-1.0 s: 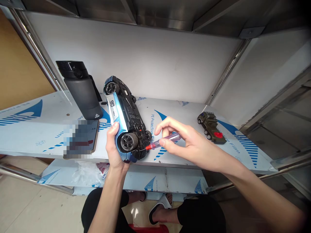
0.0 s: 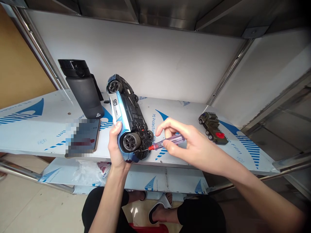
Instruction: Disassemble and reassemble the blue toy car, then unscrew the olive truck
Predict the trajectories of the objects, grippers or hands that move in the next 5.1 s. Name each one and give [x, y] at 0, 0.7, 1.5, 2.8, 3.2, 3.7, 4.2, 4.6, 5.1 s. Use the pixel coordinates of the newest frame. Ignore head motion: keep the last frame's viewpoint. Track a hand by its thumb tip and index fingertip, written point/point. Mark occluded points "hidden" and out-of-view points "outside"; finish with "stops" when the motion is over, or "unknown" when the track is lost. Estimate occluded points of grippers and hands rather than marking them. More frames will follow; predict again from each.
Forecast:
right hand: [163, 140]/[159, 140] [160, 142]/[157, 138] [164, 141]/[166, 143] [163, 135]/[164, 143] [161, 142]/[159, 142] [162, 141]/[160, 137] [161, 142]/[156, 138] [159, 144]/[155, 138] [164, 148]/[159, 138]

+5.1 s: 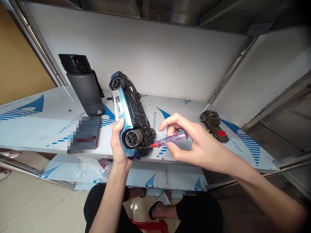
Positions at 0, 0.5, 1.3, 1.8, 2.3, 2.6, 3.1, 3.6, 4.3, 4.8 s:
right hand: [167, 145]/[162, 135] [164, 144]/[162, 136] [165, 134]/[165, 138] [166, 133]/[167, 141] [166, 145]/[165, 140] [165, 135]/[169, 146] [167, 138]/[171, 145] [167, 137]/[167, 143] [165, 135]/[167, 142] [167, 147]/[166, 145]

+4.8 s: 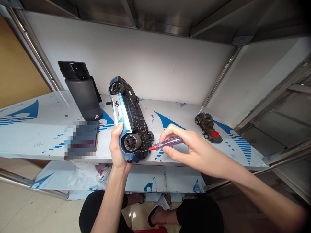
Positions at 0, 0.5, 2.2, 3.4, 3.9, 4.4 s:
blue toy car: [129, 119] [130, 119] hidden [123, 220] [131, 202] [135, 179]
screwdriver with clear purple handle and red collar: [163, 145] [171, 142] hidden outside outside outside
right hand: [165, 149]/[163, 147] [174, 144]/[172, 141] unknown

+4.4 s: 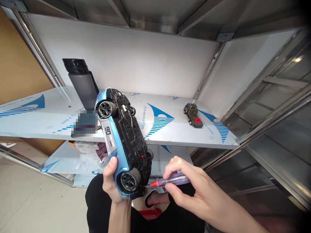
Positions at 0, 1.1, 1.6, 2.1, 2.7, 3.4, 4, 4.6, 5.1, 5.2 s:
blue toy car: [124, 142] [124, 138] [123, 138] [123, 134] [151, 133] [146, 138] [137, 140] [130, 166] [126, 152] [125, 143]
screwdriver with clear purple handle and red collar: [168, 182] [168, 175] [165, 174] [166, 170] [193, 172] [191, 177] [177, 176] [173, 216] [172, 193] [172, 182]
left hand: [108, 157]/[122, 142] [112, 153]/[126, 141] [111, 152]/[124, 138] [111, 150]/[130, 143] [143, 149]/[148, 136] [136, 152]/[146, 141] [125, 152]/[139, 147] [117, 186]/[132, 164] [114, 171]/[126, 156] [115, 163]/[128, 148]
right hand: [169, 185]/[166, 184] [167, 178]/[165, 174] [168, 173]/[165, 173] [168, 175]/[164, 170] [193, 166]/[190, 171] [192, 179]/[189, 173] [176, 168]/[179, 178] [173, 205]/[174, 216] [173, 183]/[172, 192] [173, 179]/[172, 180]

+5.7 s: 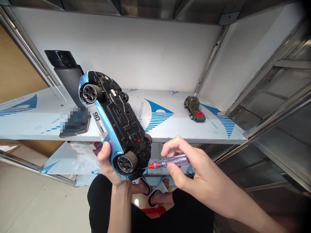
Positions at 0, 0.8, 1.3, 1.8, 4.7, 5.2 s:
blue toy car: [116, 124] [118, 124] [115, 87] [119, 95] hidden hidden
screwdriver with clear purple handle and red collar: [166, 163] [164, 156] [157, 111] [152, 111] hidden hidden
left hand: [102, 141]/[118, 128] [104, 138]/[124, 127] [107, 98]/[119, 98] [110, 100]/[123, 101] unknown
right hand: [167, 161]/[165, 161] [162, 147]/[164, 155] [158, 99]/[157, 110] [149, 110]/[152, 112] unknown

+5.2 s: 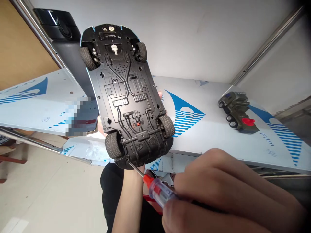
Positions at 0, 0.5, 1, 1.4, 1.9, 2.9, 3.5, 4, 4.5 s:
blue toy car: hidden [133, 89] [147, 91] [149, 94] [146, 93] [142, 95] [146, 95] [145, 97] [148, 97]
screwdriver with clear purple handle and red collar: hidden [192, 174] [202, 159] [201, 158] [197, 151] [195, 142] [196, 150] [196, 137] [193, 145]

